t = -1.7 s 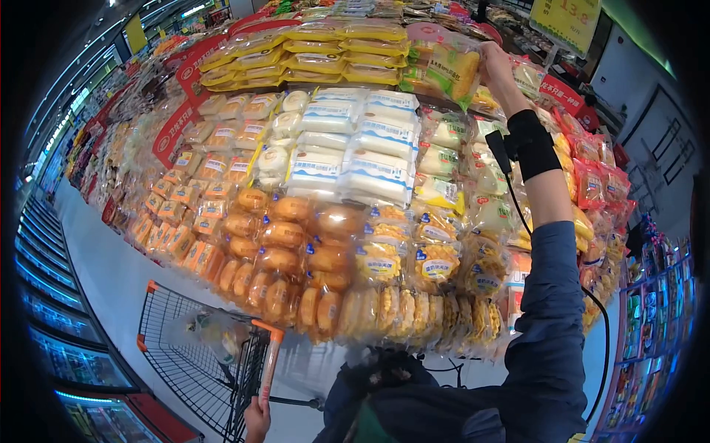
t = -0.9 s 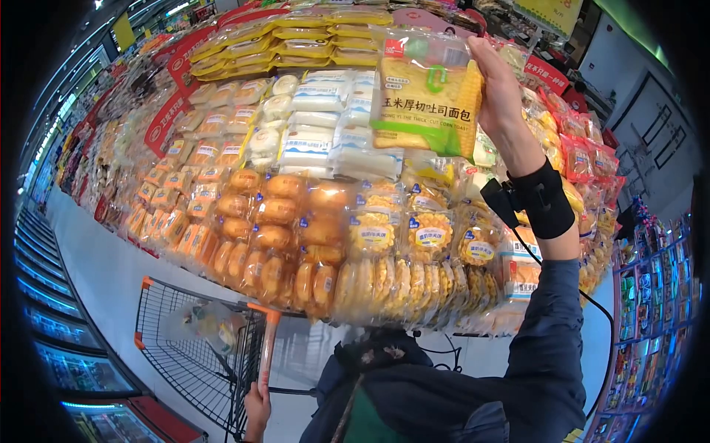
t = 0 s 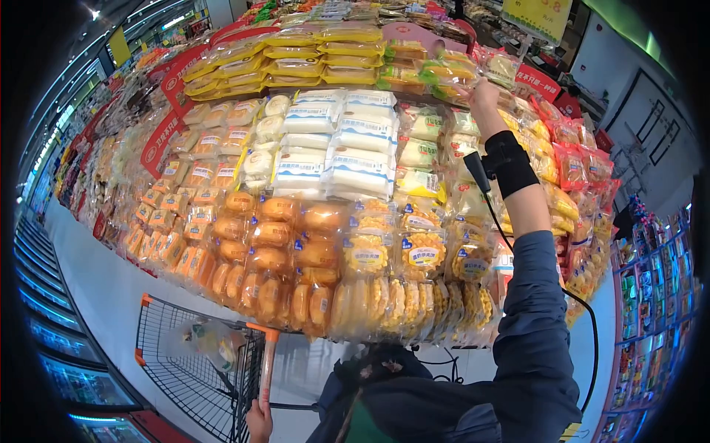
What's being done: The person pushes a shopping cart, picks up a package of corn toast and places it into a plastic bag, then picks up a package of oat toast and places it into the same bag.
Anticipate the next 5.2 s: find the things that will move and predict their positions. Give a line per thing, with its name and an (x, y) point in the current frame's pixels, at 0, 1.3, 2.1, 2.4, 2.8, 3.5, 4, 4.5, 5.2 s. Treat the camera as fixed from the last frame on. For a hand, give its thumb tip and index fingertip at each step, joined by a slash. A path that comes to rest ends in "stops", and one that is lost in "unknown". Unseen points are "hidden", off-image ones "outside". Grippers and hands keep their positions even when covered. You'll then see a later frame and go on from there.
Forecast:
wire shopping cart with orange corners: (202, 363) (199, 363) (204, 364) (203, 368) (205, 367) (222, 361) (230, 371) stops
yellow-green corn toast package: (453, 78) (456, 64) (456, 64) (456, 64) (456, 64) hidden hidden hidden hidden
yellow-green thick-cut toast package: (501, 69) (501, 69) (501, 69) (486, 58) (454, 22) (159, 312) (167, 348) (177, 358) (210, 371)
clear plastic bag of yellow bread packs: (227, 348) (227, 348) (227, 348) (227, 348) (227, 348) (227, 348) (227, 348) (227, 348) (230, 365)
left hand: (264, 402)/(262, 409) (267, 405)/(257, 399) (263, 403)/(262, 405) (264, 402)/(262, 407) (264, 400)/(262, 407) (262, 410)/(265, 411) (247, 416)/(244, 412) (200, 397)/(199, 398) (226, 374)/(223, 378)
right hand: (476, 79)/(474, 75) (512, 109)/(507, 106) (480, 70)/(479, 74) (477, 65)/(476, 67) (473, 27)/(476, 29) (137, 250)/(141, 248) (156, 318)/(159, 316) (172, 336)/(175, 333) (207, 355)/(210, 350)

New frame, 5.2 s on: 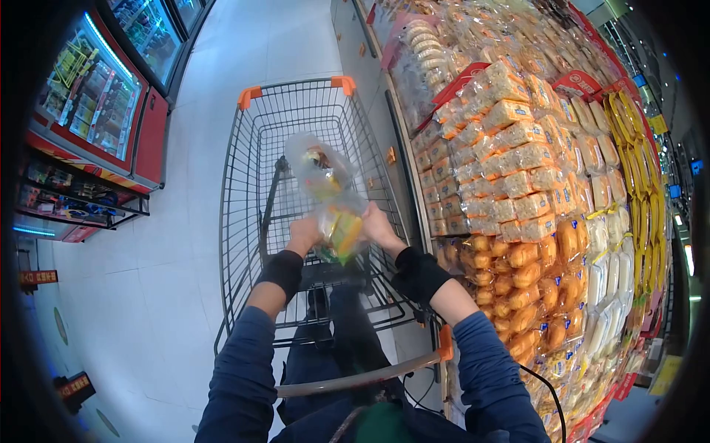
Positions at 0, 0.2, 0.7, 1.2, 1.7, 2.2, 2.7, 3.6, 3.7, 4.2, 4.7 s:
yellow-green thick-cut toast package: (343, 233) (334, 227) (329, 222) (331, 228) stops
clear plastic bag of assorted snacks: (319, 168) (319, 168) (319, 168) (319, 168) (319, 168) (316, 164) (309, 170) (283, 236) (283, 236) (271, 264) (266, 287)
left hand: (327, 234)/(314, 228) (320, 230)/(311, 228) (300, 223)/(297, 224) (307, 224)/(303, 229) (312, 195)/(307, 180) (300, 155)/(277, 141) (284, 163)/(283, 169) (263, 243)/(264, 243) (266, 238)/(267, 236) (249, 279)/(246, 268) (255, 396)/(254, 378)
right hand: (359, 214)/(364, 213) (354, 218)/(359, 209) (359, 218)/(363, 217) (356, 234)/(358, 238) (351, 192)/(358, 187) (345, 169)/(346, 154) (332, 164)/(328, 165) (294, 216)/(288, 214) (296, 215)/(289, 210) (312, 278)/(306, 270) (383, 380)/(381, 363)

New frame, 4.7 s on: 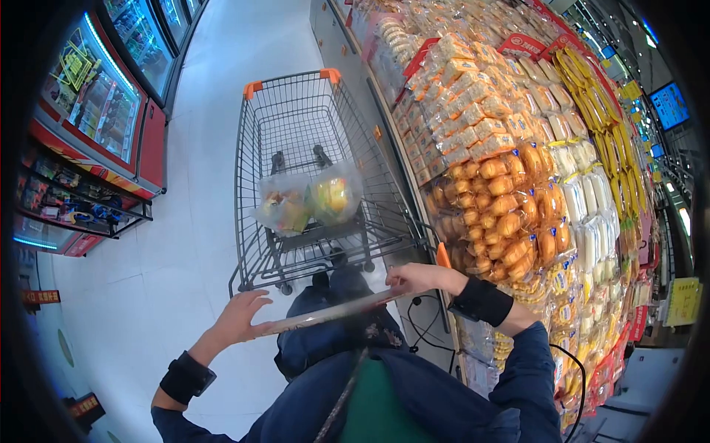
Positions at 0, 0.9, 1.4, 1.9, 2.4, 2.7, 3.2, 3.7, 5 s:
wire shopping cart with orange corners: (308, 188) (301, 172) (293, 144) (282, 117) (273, 101) (270, 98) (266, 88) (260, 71) (258, 40)
yellow-green thick-cut toast package: (331, 196) (324, 178) (313, 152) (305, 127) (300, 108) (297, 100) (285, 82) (273, 61) (271, 23)
clear plastic bag of yellow bread packs: (334, 195) (329, 178) (318, 151) (309, 126) (303, 107) (300, 99) (287, 80) (275, 60) (273, 21)
clear plastic bag of assorted snacks: (284, 206) (282, 189) (274, 163) (272, 129) (273, 102) (272, 92) (253, 69) (240, 48) (248, 12)
left hand: (271, 321)/(270, 302) (275, 302)/(274, 289) (266, 244)/(260, 237) (251, 196)/(245, 193) (239, 169)/(235, 166) (234, 154)/(231, 151) (224, 122)/(222, 121) (215, 89)/(212, 87) (218, 39)/(216, 37)
right hand: (393, 295)/(388, 282) (388, 269)/(387, 263) (372, 214)/(373, 207) (356, 168)/(355, 163) (340, 140)/(340, 136) (331, 127)/(332, 122) (310, 99)/(313, 90) (291, 69)/(293, 61) (278, 26)/(280, 20)

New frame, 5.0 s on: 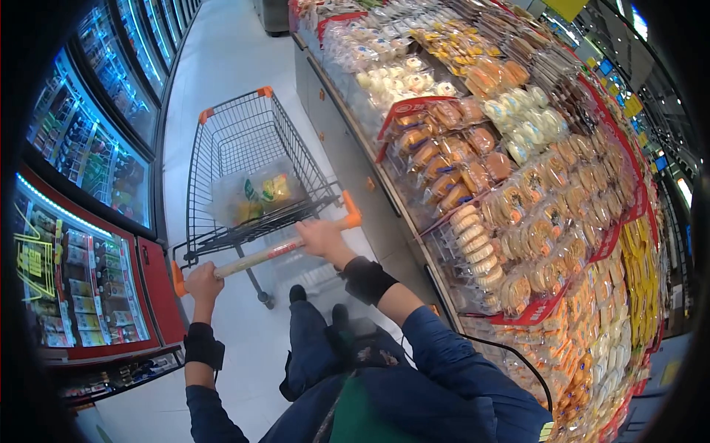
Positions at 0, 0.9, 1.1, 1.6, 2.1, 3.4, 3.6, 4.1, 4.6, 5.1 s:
wire shopping cart with orange corners: (253, 181) (254, 140) (257, 135) (260, 123) (266, 114) (266, 107) stops
yellow-green thick-cut toast package: (275, 189) (274, 144) (276, 140) (282, 127) (287, 119) (288, 113) stops
clear plastic bag of yellow bread packs: (277, 187) (276, 144) (279, 140) (284, 128) (289, 121) (290, 115) stops
clear plastic bag of assorted snacks: (237, 203) (241, 159) (243, 152) (247, 139) (252, 130) stops
left hand: (215, 271)/(212, 273) (209, 191)/(205, 191) (213, 180)/(209, 179) (221, 159)/(218, 157) (236, 144)/(229, 141) (250, 126)/(239, 133) stops
right hand: (304, 242)/(303, 231) (290, 166)/(290, 158) (293, 156)/(293, 149) (299, 137)/(300, 129) (305, 122)/(307, 114) (331, 82)/(332, 73) (429, 56)/(432, 51) (527, 118)/(539, 109) (531, 115)/(536, 106) (540, 116)/(546, 108)

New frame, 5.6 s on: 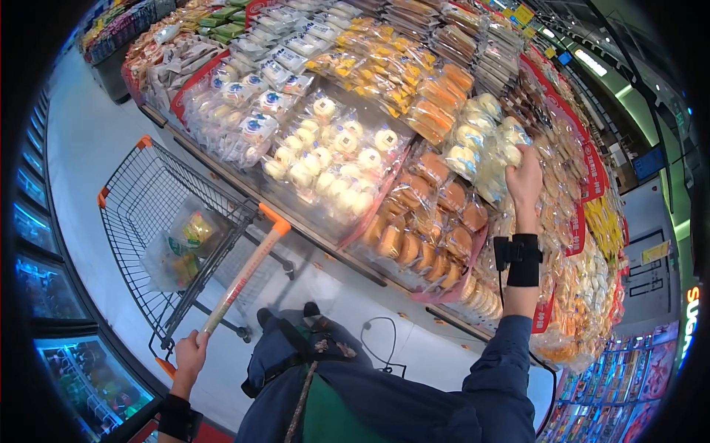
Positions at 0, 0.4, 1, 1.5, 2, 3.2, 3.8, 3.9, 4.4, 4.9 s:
round pale bun in clear and light-blue wrapper: (514, 153) (305, 231) (261, 262) (274, 274) (303, 297) (168, 212) (184, 214) (186, 214) hidden hidden
left hand: (205, 334)/(198, 340) (259, 280)/(253, 248) (264, 271)/(252, 240) (271, 284)/(257, 250) (300, 301)/(286, 270) (175, 217)/(167, 211) (193, 223)/(186, 214) (194, 223)/(187, 213) (193, 215)/(188, 206) (192, 267)/(190, 258)
right hand: (515, 165)/(520, 146) (347, 242)/(329, 206) (309, 268)/(316, 218) (311, 275)/(308, 234) (328, 277)/(318, 255) (241, 226)/(236, 217) (243, 221)/(241, 211) (243, 221)/(240, 211) (239, 245)/(238, 235) (253, 278)/(254, 257)

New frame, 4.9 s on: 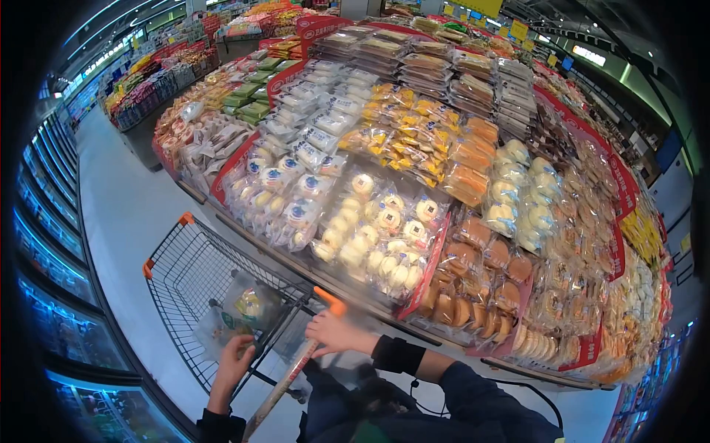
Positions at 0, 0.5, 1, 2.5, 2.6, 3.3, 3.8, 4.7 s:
wire shopping cart with orange corners: (225, 305) (224, 312) (222, 309) (187, 282) (186, 282) (176, 272) (170, 265) (199, 283)
clear plastic bag of yellow bread packs: (253, 301) (253, 301) (250, 304) (198, 267) (197, 266) hidden hidden (194, 258)
clear plastic bag of assorted snacks: (220, 329) (220, 329) (223, 333) (185, 299) (184, 299) (172, 293) (176, 294) (184, 296)
small white bun in clear and blue wrapper: hidden hidden hidden hidden hidden (257, 160) (257, 160) (156, 189)
left hand: (253, 348)/(250, 340) (278, 417)/(262, 411) (263, 421)/(255, 418) (187, 357)/(185, 357) (186, 356)/(185, 356) (217, 225)/(214, 205) (266, 185)/(273, 162) (151, 191)/(144, 178)
right hand: (314, 356)/(313, 337) (317, 359)/(317, 339) (316, 349)/(315, 340) (234, 288)/(234, 283) (233, 287)/(234, 282) (231, 276)/(232, 273) stops

